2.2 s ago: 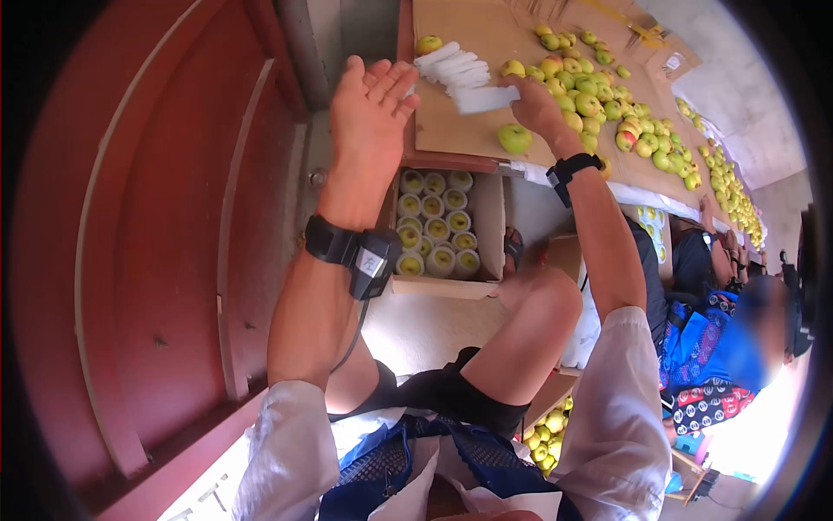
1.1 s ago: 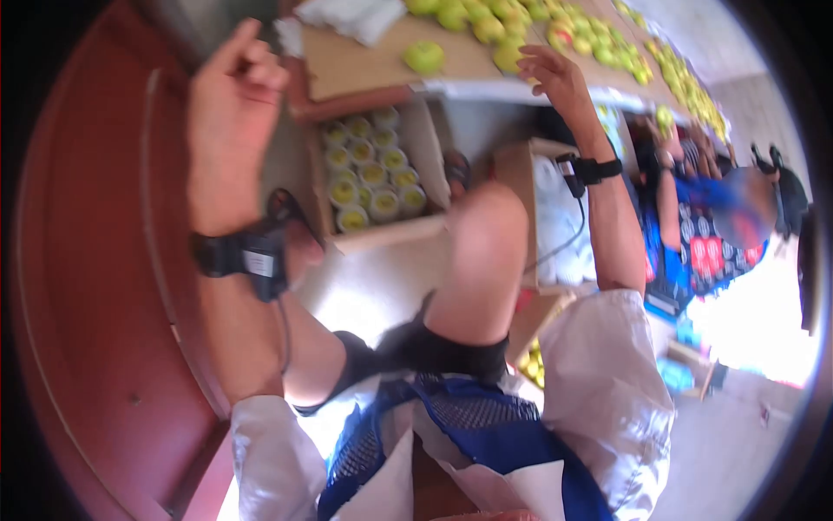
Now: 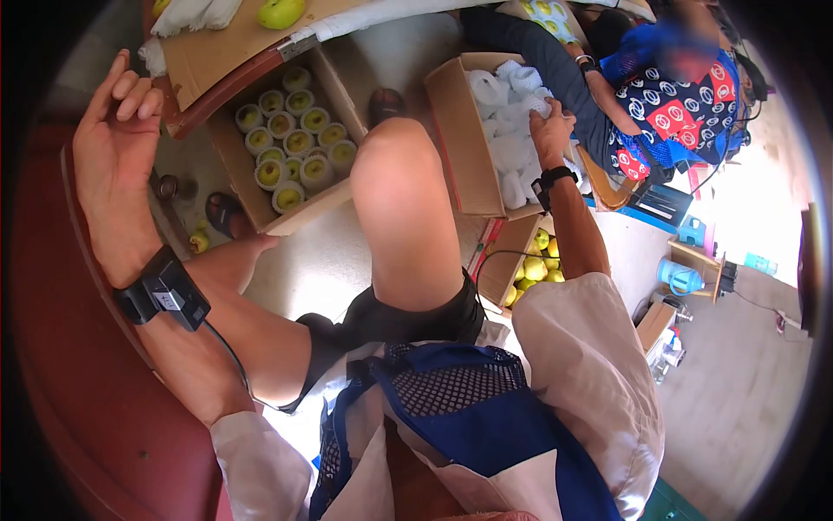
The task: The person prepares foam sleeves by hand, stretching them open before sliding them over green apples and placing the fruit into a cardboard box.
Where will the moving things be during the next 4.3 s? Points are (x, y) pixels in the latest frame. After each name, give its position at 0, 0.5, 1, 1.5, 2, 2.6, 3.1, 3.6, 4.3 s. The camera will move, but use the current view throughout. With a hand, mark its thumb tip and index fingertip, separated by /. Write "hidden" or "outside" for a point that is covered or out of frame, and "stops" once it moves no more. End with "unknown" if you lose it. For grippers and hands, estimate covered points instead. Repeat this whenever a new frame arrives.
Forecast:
white foam net sleeve: (517, 116) (508, 121) (509, 111) outside outside outside (181, 17) (159, 69) (120, 78)
white foam net sleeve: (534, 120) (537, 128) (558, 124) (530, 35) outside outside (224, 14) (256, 43) outside
rolled white foam net sleeve: hidden hidden (535, 127) (470, 40) outside (197, 15) (201, 45) (230, 68) outside
left hand: (121, 73)/(133, 49) (126, 66)/(139, 44) (161, 21)/(176, 5) outside outside (170, 4)/outside (154, 24)/(170, 13) (122, 76)/(131, 64) (99, 98)/(107, 88)
right hand: (532, 114)/(546, 101) (539, 123)/(543, 116) (567, 124)/(558, 110) (536, 17)/(509, 7) outside (231, 7)/outside (212, 31)/(209, 13) (248, 50)/(237, 31) outside

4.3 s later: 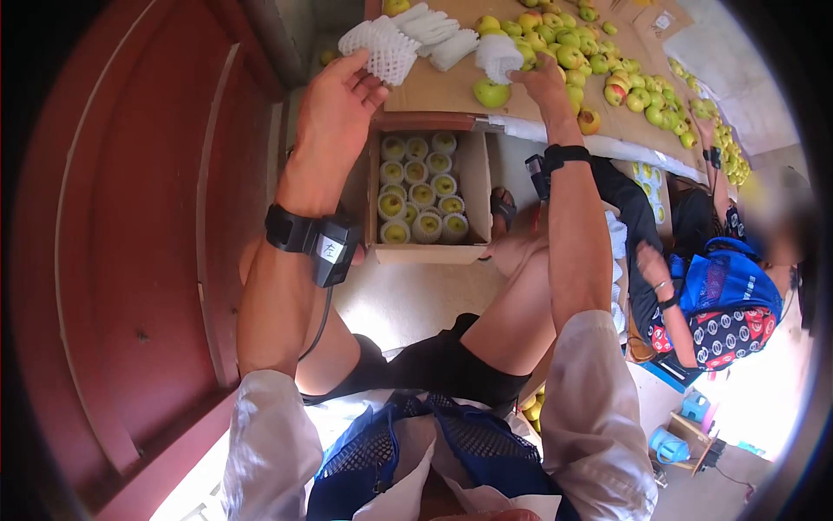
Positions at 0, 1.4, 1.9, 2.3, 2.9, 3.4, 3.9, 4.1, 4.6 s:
white foam net sleeve: (381, 51) (468, 47) (457, 55) (450, 53) (455, 57) (441, 66) (442, 78) (444, 79) (436, 69)
white foam net sleeve: (502, 63) (504, 44) stops
left hand: (363, 54)/(369, 51) (457, 48)/(441, 38) (446, 47)/(442, 41) (432, 40)/(436, 40) (440, 37)/(437, 40) (405, 39)/(420, 43) (432, 48)/(434, 58) (423, 55)/(420, 61) (396, 35)/(414, 45)
right hand: (507, 70)/(536, 55) (473, 52)/(479, 48) (460, 59)/(460, 51) (466, 55)/(463, 49) (479, 56)/(478, 52) (478, 70)/(477, 61) stops

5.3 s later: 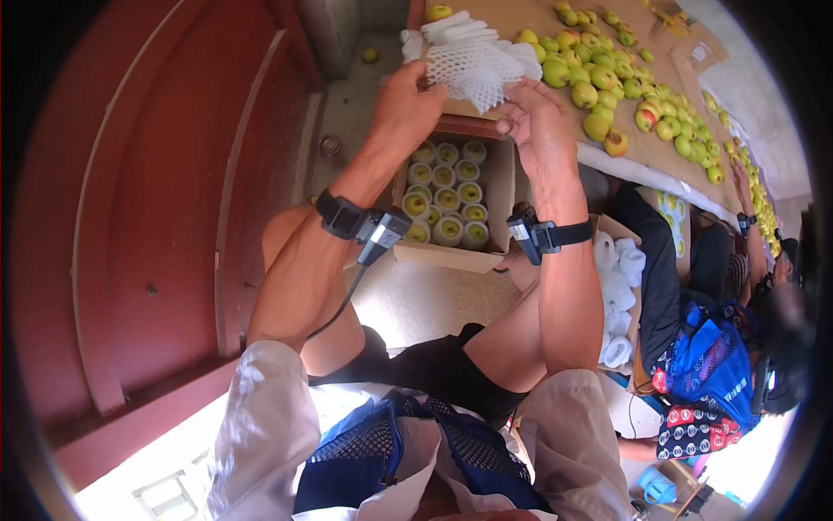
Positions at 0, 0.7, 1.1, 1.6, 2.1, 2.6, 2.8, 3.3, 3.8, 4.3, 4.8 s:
white foam net sleeve: (471, 70) (466, 79) (468, 75) (460, 94) (449, 106) (440, 114) (449, 118) (450, 120) (436, 117) (454, 123) (441, 126)
left hand: (447, 87)/(443, 73) (454, 97)/(446, 78) (432, 92)/(425, 63) (455, 119)/(462, 76) (451, 112)/(446, 80) (446, 100)/(449, 75) (454, 103)/(457, 82) (429, 76)/(439, 62) (427, 78)/(446, 73) (446, 77)/(476, 88) (443, 73)/(456, 103)
right hand: (511, 88)/(511, 81) (507, 95)/(499, 92) (504, 103)/(496, 102) (487, 118)/(466, 125) (480, 98)/(472, 85) (474, 105)/(468, 95) (468, 104)/(474, 99) (461, 117)/(469, 102) (437, 125)/(442, 102) (460, 138)/(438, 143) (443, 154)/(433, 167)

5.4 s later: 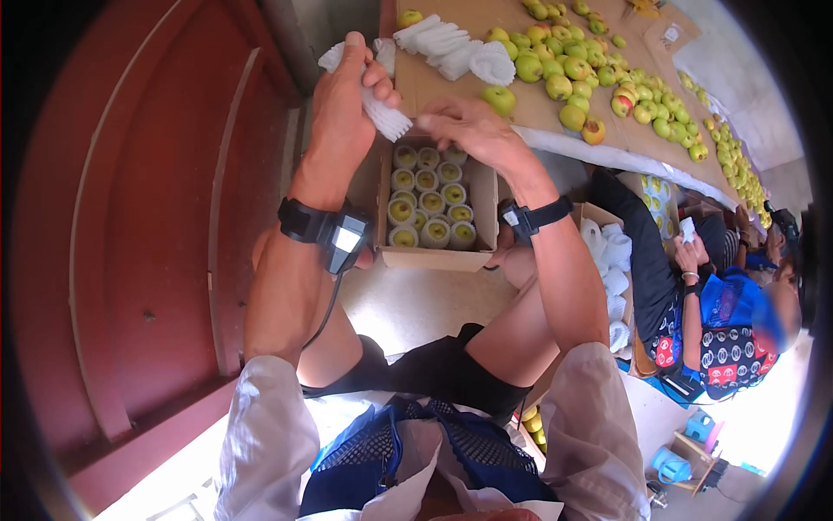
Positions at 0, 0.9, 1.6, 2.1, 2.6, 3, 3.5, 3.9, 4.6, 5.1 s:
white foam net sleeve: (372, 99) (365, 101) (399, 115) (395, 113) (398, 116) (398, 117) (404, 115) (400, 114) (395, 115) (418, 109)
white foam net sleeve: (493, 66) (494, 60) (455, 77) (445, 87) (432, 81) (448, 91) (449, 102) (441, 93) (439, 97) (460, 90)
left hand: (355, 37)/(371, 59) (378, 48)/(377, 64) (430, 72)/(435, 82) (421, 75)/(421, 75) (431, 81)/(431, 82) (423, 87)/(427, 82) (420, 80)/(426, 78) (413, 78)/(418, 76) (397, 77)/(406, 80) (444, 100)/(438, 89)
right hand: (425, 119)/(428, 121) (505, 65)/(516, 53) (478, 74)/(475, 55) (463, 80)/(464, 59) (443, 87)/(450, 73) (479, 80)/(467, 74) (485, 87)/(468, 82) (468, 81)/(466, 76) (466, 93)/(457, 88) (494, 87)/(487, 84)

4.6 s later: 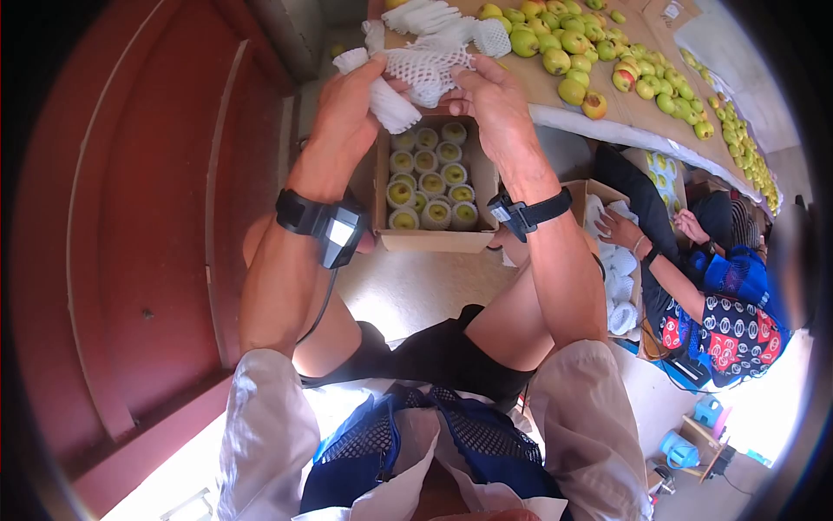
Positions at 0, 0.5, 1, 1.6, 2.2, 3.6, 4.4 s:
white foam net sleeve: (381, 95) (405, 87) (425, 101) (374, 98) (366, 96) (389, 99) (385, 97)
white foam net sleeve: (426, 74) (448, 65) (469, 90) (430, 80) (412, 81) (449, 95) (428, 90)
left hand: (380, 57)/(391, 59) (431, 76)/(425, 66) (459, 93)/(458, 91) (389, 57)/(393, 58) (381, 55)/(386, 58) (427, 72)/(425, 67) (413, 74)/(410, 66)
right hand: (453, 68)/(444, 63) (483, 61)/(477, 58) (494, 54)/(486, 52) (460, 73)/(471, 42) (429, 97)/(429, 61) (448, 67)/(460, 55) (436, 90)/(436, 65)

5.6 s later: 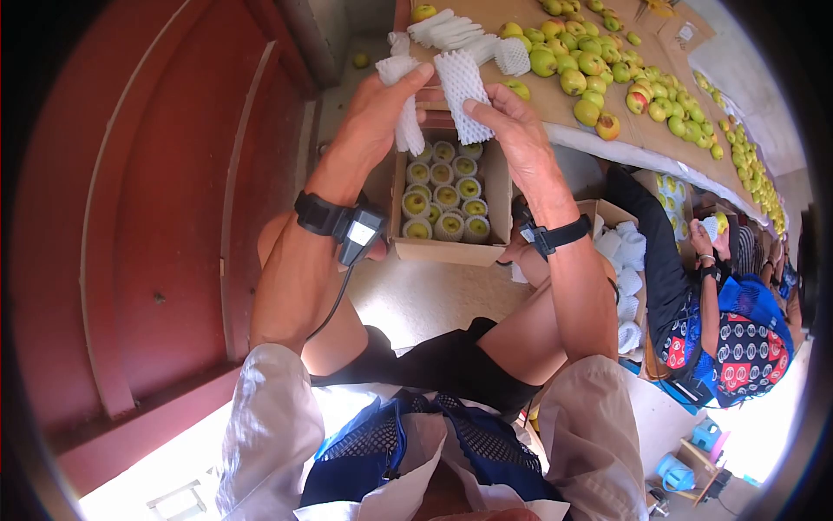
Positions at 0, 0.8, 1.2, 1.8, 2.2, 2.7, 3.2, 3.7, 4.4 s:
white foam net sleeve: (405, 107) (414, 109) (419, 115) (422, 122) (413, 112) (416, 98) (430, 87) (439, 97) (425, 80)
white foam net sleeve: (463, 96) (452, 97) (447, 102) (447, 117) (430, 118) (430, 108) (444, 90) (451, 98) (431, 70)
left hand: (428, 66)/(434, 72) (412, 48)/(445, 70) (404, 50)/(441, 70) (444, 84)/(450, 85) (431, 81)/(433, 77) (429, 74)/(436, 67) (430, 66)/(454, 59) (446, 82)/(454, 69) (440, 76)/(444, 61)
right hand: (470, 102)/(462, 98) (465, 103)/(442, 95) (456, 105)/(443, 102) (453, 111)/(448, 116) (437, 115)/(445, 109) (432, 136)/(446, 96) (449, 127)/(441, 101) (438, 128)/(437, 120) (427, 122)/(426, 120)

